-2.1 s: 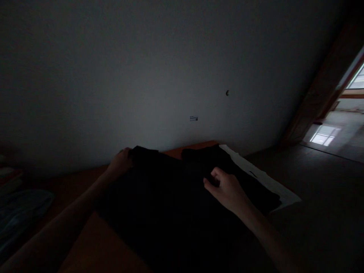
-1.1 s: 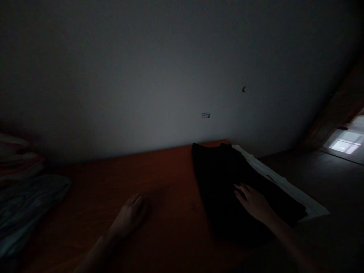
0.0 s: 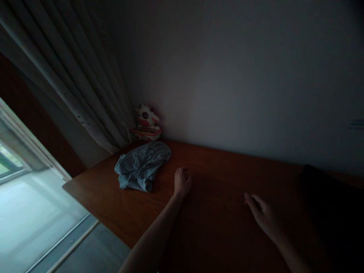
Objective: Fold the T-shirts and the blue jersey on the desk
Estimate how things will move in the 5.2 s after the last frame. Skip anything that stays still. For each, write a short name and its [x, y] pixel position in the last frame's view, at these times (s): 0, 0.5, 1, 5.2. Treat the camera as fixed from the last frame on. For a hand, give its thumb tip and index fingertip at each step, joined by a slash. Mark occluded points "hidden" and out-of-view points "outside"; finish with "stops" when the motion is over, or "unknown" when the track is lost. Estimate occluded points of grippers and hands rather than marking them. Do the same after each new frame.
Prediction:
grey T-shirt: [142, 165] [140, 163] [203, 186] [219, 194]
blue jersey: hidden hidden [171, 170] [139, 168]
left hand: [190, 175]/[191, 170] [156, 169]/[150, 167] [235, 211]/[239, 198] [188, 164]/[194, 171]
right hand: [245, 194]/[245, 205] [241, 194]/[243, 205] [248, 190]/[246, 192] [240, 206]/[239, 190]

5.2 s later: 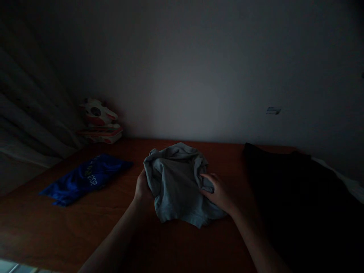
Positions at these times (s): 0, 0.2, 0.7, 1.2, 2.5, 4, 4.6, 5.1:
grey T-shirt: [179, 184] [185, 179] [185, 174] [184, 169] [189, 179] [188, 171] [189, 176] [189, 170]
left hand: [150, 162]/[157, 167] [139, 160]/[150, 163] [161, 181]/[164, 174] [155, 186]/[163, 175] [125, 160]/[140, 156] [158, 173]/[159, 163] [159, 181]/[163, 170] [170, 181]/[176, 170]
right hand: [200, 189]/[200, 175] [227, 166]/[222, 166] [212, 182]/[211, 176] [216, 182]/[214, 178] [239, 168]/[225, 164] [208, 179]/[209, 180] unknown

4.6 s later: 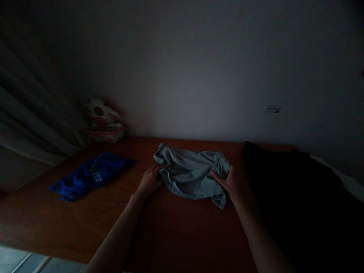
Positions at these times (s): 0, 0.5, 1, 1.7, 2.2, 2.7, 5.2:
grey T-shirt: [191, 173] [190, 167] [190, 159] [191, 158] [189, 159] [190, 200] [186, 201]
left hand: [162, 178]/[165, 167] [172, 178]/[178, 168] [171, 164]/[176, 155] [166, 169]/[167, 159] [146, 161]/[150, 156] [139, 210]/[134, 207] [152, 161]/[150, 162]

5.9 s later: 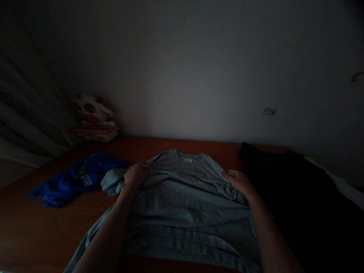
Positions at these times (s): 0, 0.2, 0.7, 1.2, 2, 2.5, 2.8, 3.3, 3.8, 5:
grey T-shirt: [183, 206] [183, 207] [183, 209] [183, 209] [184, 213] [183, 207] [183, 204] [183, 205] [186, 207] [184, 196]
left hand: [149, 166]/[144, 165] [147, 163]/[144, 163] [151, 166]/[152, 165] [158, 166]/[155, 167] [164, 179]/[158, 185] [161, 165]/[161, 167] [152, 165]/[154, 160] [153, 160]/[155, 157] unknown
right hand: [223, 171]/[224, 174] [226, 168]/[226, 170] [223, 173]/[219, 164] [219, 173]/[218, 171] [221, 171]/[221, 168] [220, 166]/[221, 165] [218, 172]/[219, 169] [223, 167]/[219, 163] [222, 179]/[229, 189] [219, 175]/[227, 170]

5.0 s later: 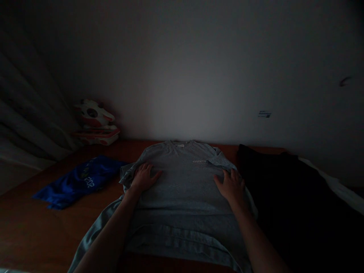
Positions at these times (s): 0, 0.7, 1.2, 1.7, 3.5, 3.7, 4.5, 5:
grey T-shirt: [183, 197] [183, 197] [184, 202] [183, 213] [186, 204] [187, 204] [182, 202] [182, 202]
left hand: [159, 171]/[154, 167] [101, 254]/[118, 223] [91, 243]/[103, 225] [121, 204]/[122, 195] [191, 184]/[192, 175] [189, 183]/[190, 176] [173, 164]/[173, 163] [100, 175]/[113, 166]
right hand: [217, 176]/[224, 171] [272, 271]/[255, 248] [288, 265]/[287, 267] [267, 228]/[262, 229] [252, 179]/[247, 174] unknown

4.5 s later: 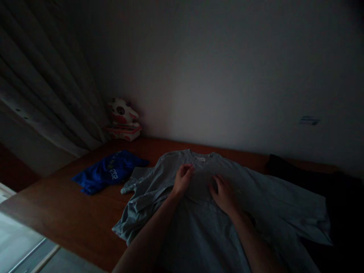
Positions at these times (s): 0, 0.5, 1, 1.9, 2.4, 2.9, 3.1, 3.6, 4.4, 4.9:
grey T-shirt: [202, 211] [202, 211] [202, 211] [198, 211] [198, 212] [203, 213] [204, 214] [208, 212] [208, 211] [212, 209]
left hand: [193, 167]/[192, 167] [124, 168]/[135, 162] [144, 159]/[142, 159] [129, 153]/[129, 155] [131, 174]/[137, 170] [134, 149]/[136, 153] [152, 142]/[156, 145] [157, 202]/[164, 190] [187, 176]/[185, 175] [177, 164]/[172, 157]
right hand: [210, 184]/[211, 178] [212, 184]/[211, 180] [212, 184]/[210, 181] [193, 202]/[194, 199] [188, 206]/[188, 193] [188, 221]/[200, 242] [190, 220]/[199, 240] [190, 219]/[198, 236] [189, 218]/[198, 236] [190, 216]/[198, 234]

